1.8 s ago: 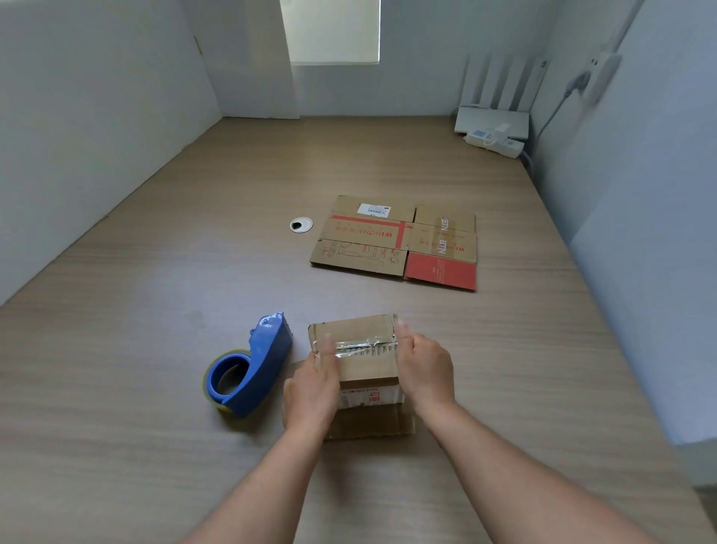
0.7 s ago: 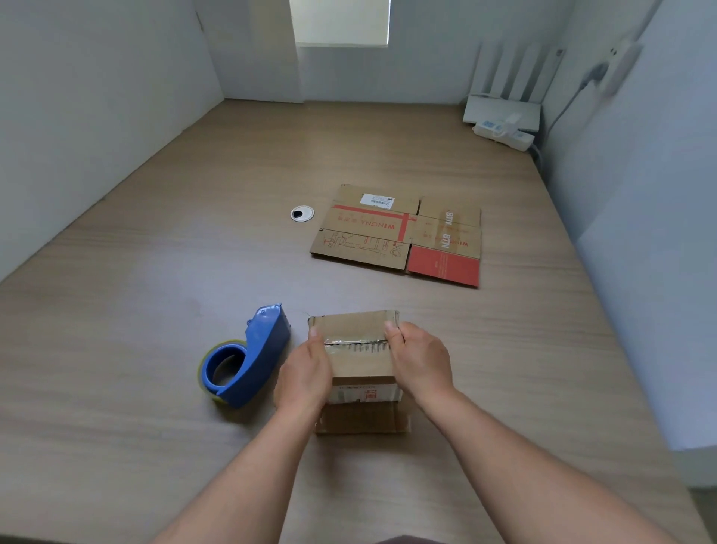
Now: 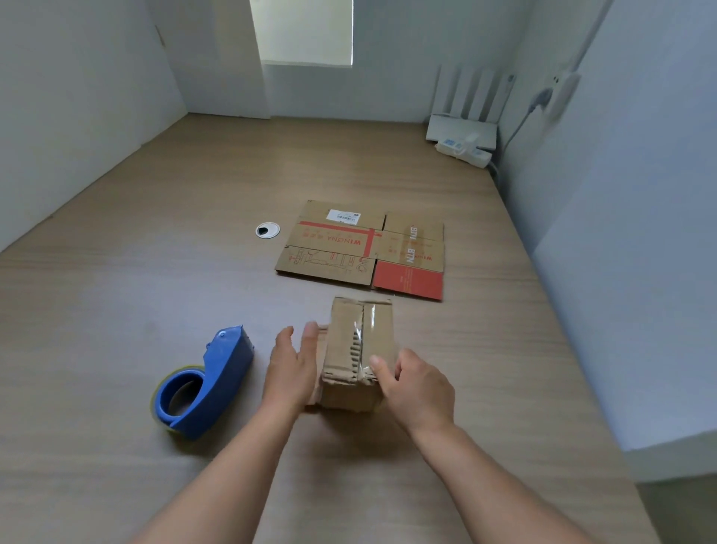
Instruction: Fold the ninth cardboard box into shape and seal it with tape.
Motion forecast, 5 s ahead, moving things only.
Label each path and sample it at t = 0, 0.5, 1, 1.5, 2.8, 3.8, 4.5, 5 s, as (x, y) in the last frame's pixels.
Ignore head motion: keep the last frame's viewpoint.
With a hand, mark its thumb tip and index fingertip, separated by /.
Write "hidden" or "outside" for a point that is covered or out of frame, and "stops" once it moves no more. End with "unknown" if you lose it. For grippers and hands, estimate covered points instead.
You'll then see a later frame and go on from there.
blue tape dispenser: (208, 384) (208, 384) (204, 371) (232, 358) (209, 375) (256, 370) (258, 345) (256, 359)
left hand: (314, 321)/(297, 321) (356, 366)/(337, 338) (255, 359)/(222, 342) (240, 369)/(218, 378) (216, 379)/(206, 378) (284, 359)/(247, 359) (254, 346)/(234, 347) (270, 370)/(244, 361)
right hand: (376, 353)/(400, 377) (357, 356)/(374, 327) (356, 354)/(377, 328) (356, 355)/(379, 323) (414, 355)/(418, 372) (404, 368)/(416, 383) (384, 350)/(395, 367) (382, 347)/(394, 358)

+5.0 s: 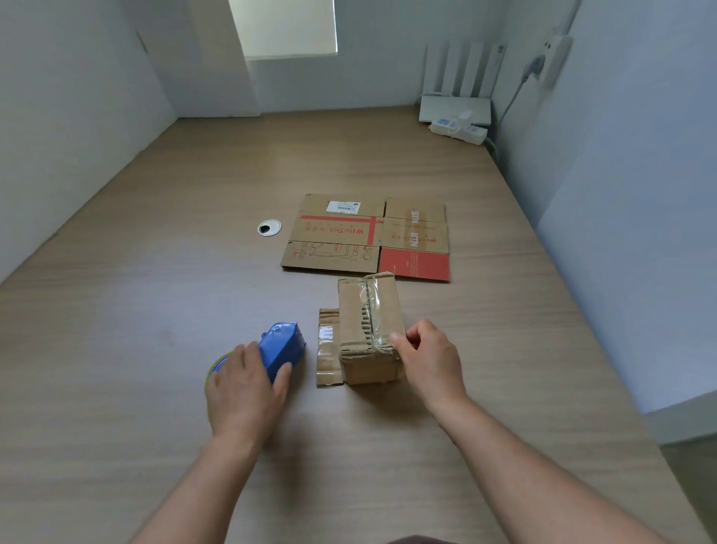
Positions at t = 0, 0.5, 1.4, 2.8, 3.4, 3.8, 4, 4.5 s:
small brown cardboard box: (369, 329) (369, 324) (373, 330) (376, 327) (391, 331) (402, 337) (401, 337) (397, 327)
blue tape dispenser: (271, 356) (259, 373) stops
left hand: (286, 364)/(260, 358) (354, 323)/(356, 341) (361, 348)/(344, 315) (348, 345)/(350, 351) (358, 355)/(363, 362) (370, 372)/(376, 376) (376, 373)/(375, 377) (395, 370)/(394, 358)
right hand: (395, 331)/(407, 342) (380, 325)/(402, 342) (397, 362)/(413, 359) (406, 351)/(415, 353) (415, 354)/(422, 352) (435, 349)/(430, 344) (431, 348)/(431, 347) (411, 324)/(436, 300)

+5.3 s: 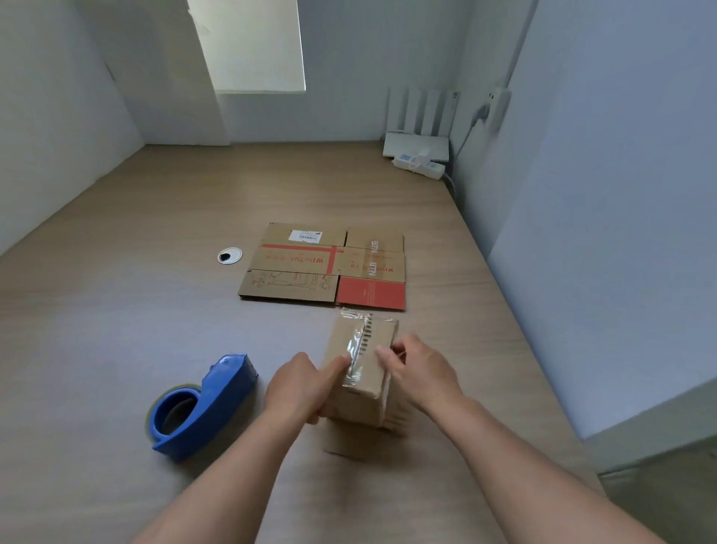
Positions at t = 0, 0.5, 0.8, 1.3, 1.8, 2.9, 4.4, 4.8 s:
small brown cardboard box: (363, 368) (339, 371) (337, 372) (336, 367) (329, 391) (329, 391) (332, 370) (326, 381)
blue tape dispenser: (206, 408) (206, 408) (213, 393) (242, 367) (257, 377) (205, 438) (235, 397) (231, 394)
left hand: (344, 354)/(318, 374) (269, 362)/(253, 353) (226, 404)/(193, 409) (247, 385)/(237, 379) (253, 412)/(261, 384) (226, 441)/(210, 438) (230, 399)/(211, 394) (230, 407)/(204, 386)
right hand: (377, 345)/(395, 344) (344, 361)/(357, 337) (343, 364)/(353, 341) (350, 345)/(371, 323) (312, 332)/(311, 333) (384, 361)/(382, 368) (369, 354)/(374, 359) (365, 357)/(374, 374)

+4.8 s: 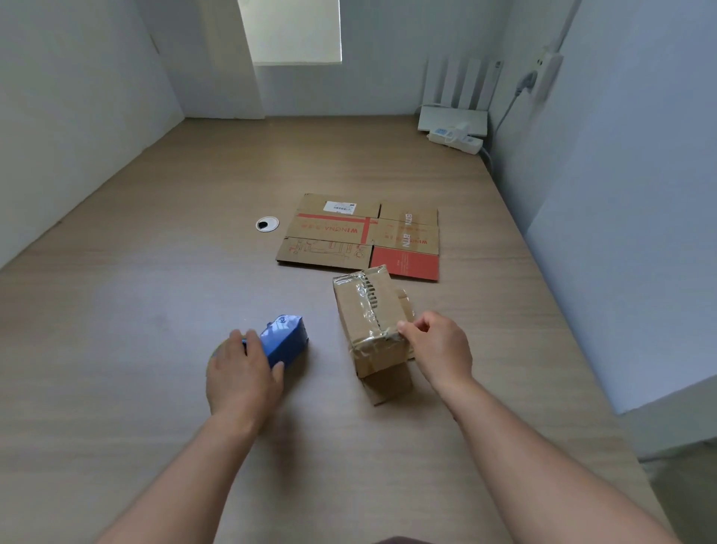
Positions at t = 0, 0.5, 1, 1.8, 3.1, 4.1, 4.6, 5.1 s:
small brown cardboard box: (373, 326) (377, 316) (377, 313) (374, 312) (380, 316) (401, 342) (402, 298) (405, 317)
blue tape dispenser: (274, 347) (262, 359) stops
left hand: (273, 357)/(250, 338) (364, 322)/(361, 340) (357, 317)/(363, 345) (338, 333)/(341, 347) (364, 343)/(355, 344) (375, 331)/(364, 302) (345, 245)/(356, 262) (375, 310)/(349, 312)
right hand: (402, 318)/(410, 334) (387, 313)/(408, 335) (395, 317)/(414, 340) (403, 339)/(403, 345) (392, 328)/(415, 339) (395, 294)/(399, 317) (410, 276)/(404, 260) (415, 328)/(413, 325)

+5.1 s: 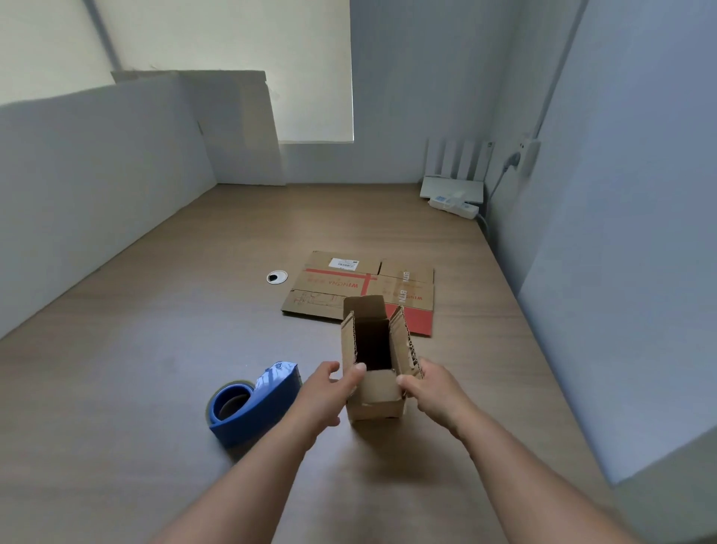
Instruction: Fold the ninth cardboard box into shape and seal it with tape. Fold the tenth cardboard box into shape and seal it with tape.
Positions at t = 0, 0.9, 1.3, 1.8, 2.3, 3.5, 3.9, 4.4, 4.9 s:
small brown cardboard box: (376, 365) (354, 345) (231, 378) outside outside outside outside outside outside
left hand: (360, 360)/(339, 361) (330, 382)/(334, 395) (128, 481)/(148, 491) outside unknown
right hand: (399, 379)/(396, 375) (390, 399)/(389, 357) (234, 470)/(229, 409) outside outside unknown

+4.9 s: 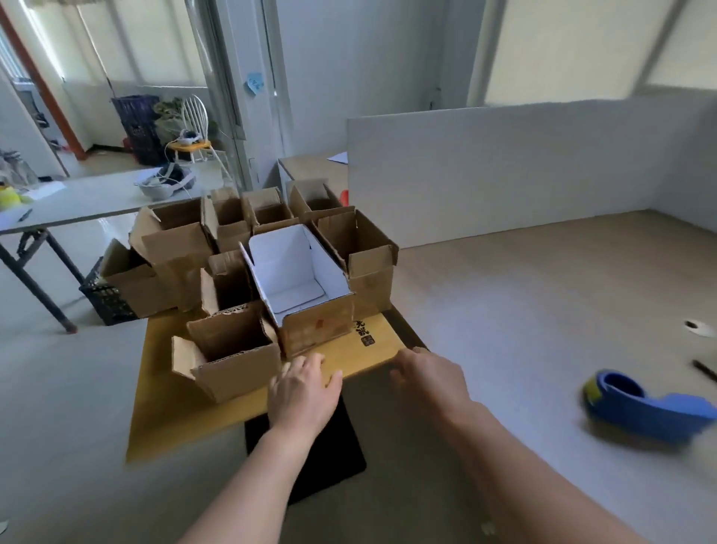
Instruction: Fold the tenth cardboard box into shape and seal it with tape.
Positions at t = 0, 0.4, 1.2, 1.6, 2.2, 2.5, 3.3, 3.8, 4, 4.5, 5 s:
cardboard box with red print and red flaps: (707, 369) (707, 369) (707, 369) outside outside outside outside outside outside outside outside
left hand: (339, 364)/(324, 350) (558, 393)/(535, 371) outside outside/(714, 365) outside outside outside outside outside outside outside
right hand: (391, 360)/(392, 358) (623, 410)/(620, 415) outside outside outside outside outside outside outside outside outside

